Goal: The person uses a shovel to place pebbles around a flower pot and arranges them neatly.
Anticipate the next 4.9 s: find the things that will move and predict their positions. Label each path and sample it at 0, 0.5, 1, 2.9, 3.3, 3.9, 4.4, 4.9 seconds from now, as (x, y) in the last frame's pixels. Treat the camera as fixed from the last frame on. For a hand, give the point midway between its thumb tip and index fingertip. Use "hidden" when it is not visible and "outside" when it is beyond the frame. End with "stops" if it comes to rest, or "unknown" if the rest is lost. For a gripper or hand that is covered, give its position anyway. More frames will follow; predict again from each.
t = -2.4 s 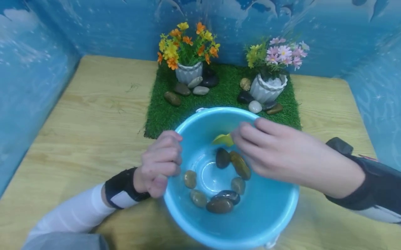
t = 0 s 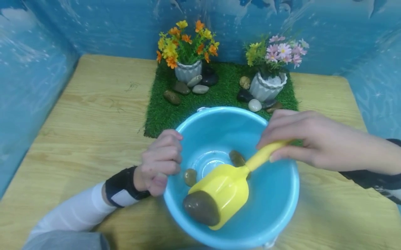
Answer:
yellow plastic shovel: (233, 181) (291, 128) (320, 108) hidden (224, 142) (235, 158) (237, 165) (218, 177)
dark gray-brown pebble: (202, 208) (256, 134) (293, 100) hidden (282, 103) stops
black striped pebble: (228, 195) (228, 195) (228, 195) (228, 195) (228, 195) (228, 195) (228, 195) (207, 190)
long brown pebble: (238, 160) (238, 160) (238, 160) (238, 160) (238, 160) (245, 183) (242, 191) (244, 191)
right hand: (264, 156) (332, 112) (351, 104) unknown

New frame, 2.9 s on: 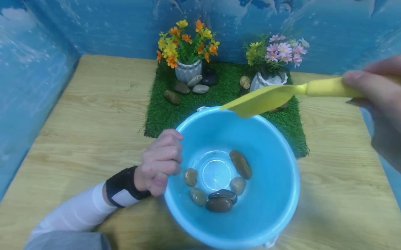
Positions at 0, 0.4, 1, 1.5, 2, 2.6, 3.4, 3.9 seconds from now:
yellow plastic shovel: hidden (224, 141) (235, 157) (237, 164) (219, 176) (229, 183) (259, 152) (303, 94)
black striped pebble: (225, 195) (225, 195) (225, 195) (225, 195) (208, 189) (219, 194) (233, 170) (280, 88)
dark brown oval pebble: (219, 205) (219, 205) (219, 205) (219, 205) (219, 205) (209, 209) (212, 199) (212, 199)
long brown pebble: (241, 164) (241, 164) (245, 182) (243, 190) stops

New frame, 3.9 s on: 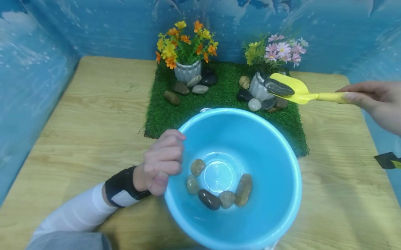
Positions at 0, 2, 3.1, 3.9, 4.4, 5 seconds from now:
yellow plastic shovel: (302, 94) (227, 152) (220, 155) (210, 175) (243, 139) (279, 102)
black striped pebble: (279, 87) (250, 93) stops
small tan pebble: (197, 167) (197, 167) (193, 168) (190, 178) (220, 130) (245, 91)
right hand: (338, 90) (259, 151) (249, 153) (243, 176) unknown

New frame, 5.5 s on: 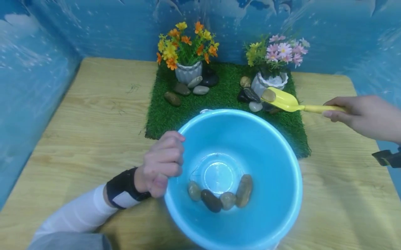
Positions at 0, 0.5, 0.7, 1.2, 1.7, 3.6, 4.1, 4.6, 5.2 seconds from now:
yellow plastic shovel: (292, 104) (291, 110) (295, 112) (261, 135) (219, 164) hidden (257, 121) (262, 90) (253, 88)
small tan pebble: (269, 95) hidden hidden hidden (267, 103) stops
pale gray-green pebble: (194, 191) (194, 191) (194, 191) (194, 191) (194, 191) hidden (228, 123) (249, 80) hidden

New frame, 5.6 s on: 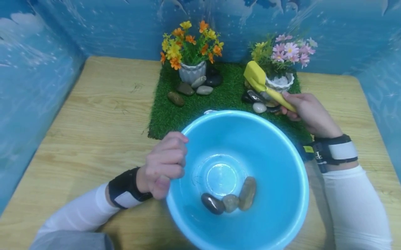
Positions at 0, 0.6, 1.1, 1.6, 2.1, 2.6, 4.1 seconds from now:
yellow plastic shovel: (262, 84) (268, 76) (245, 154) (227, 176) (222, 190) (227, 190) (314, 102)
dark brown oval pebble: (213, 203) (213, 203) (213, 203) (213, 203) (207, 204) (202, 213) (296, 98)
right hand: (279, 99) (293, 100) (287, 142) (252, 164) (250, 169) (256, 168) (354, 100)

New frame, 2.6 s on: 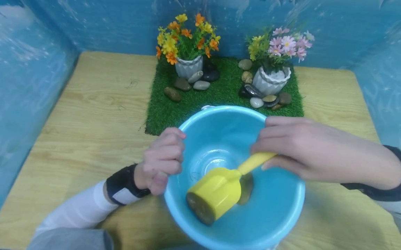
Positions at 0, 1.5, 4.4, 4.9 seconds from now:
yellow plastic shovel: (225, 185) (310, 96) (230, 167) (223, 188)
dark brown oval pebble: (200, 208) (293, 93) (279, 106) (279, 106)
round gray-beige pebble: (228, 198) (228, 198) (228, 198) (209, 202)
right hand: (253, 163) (350, 94) (245, 149) (240, 167)

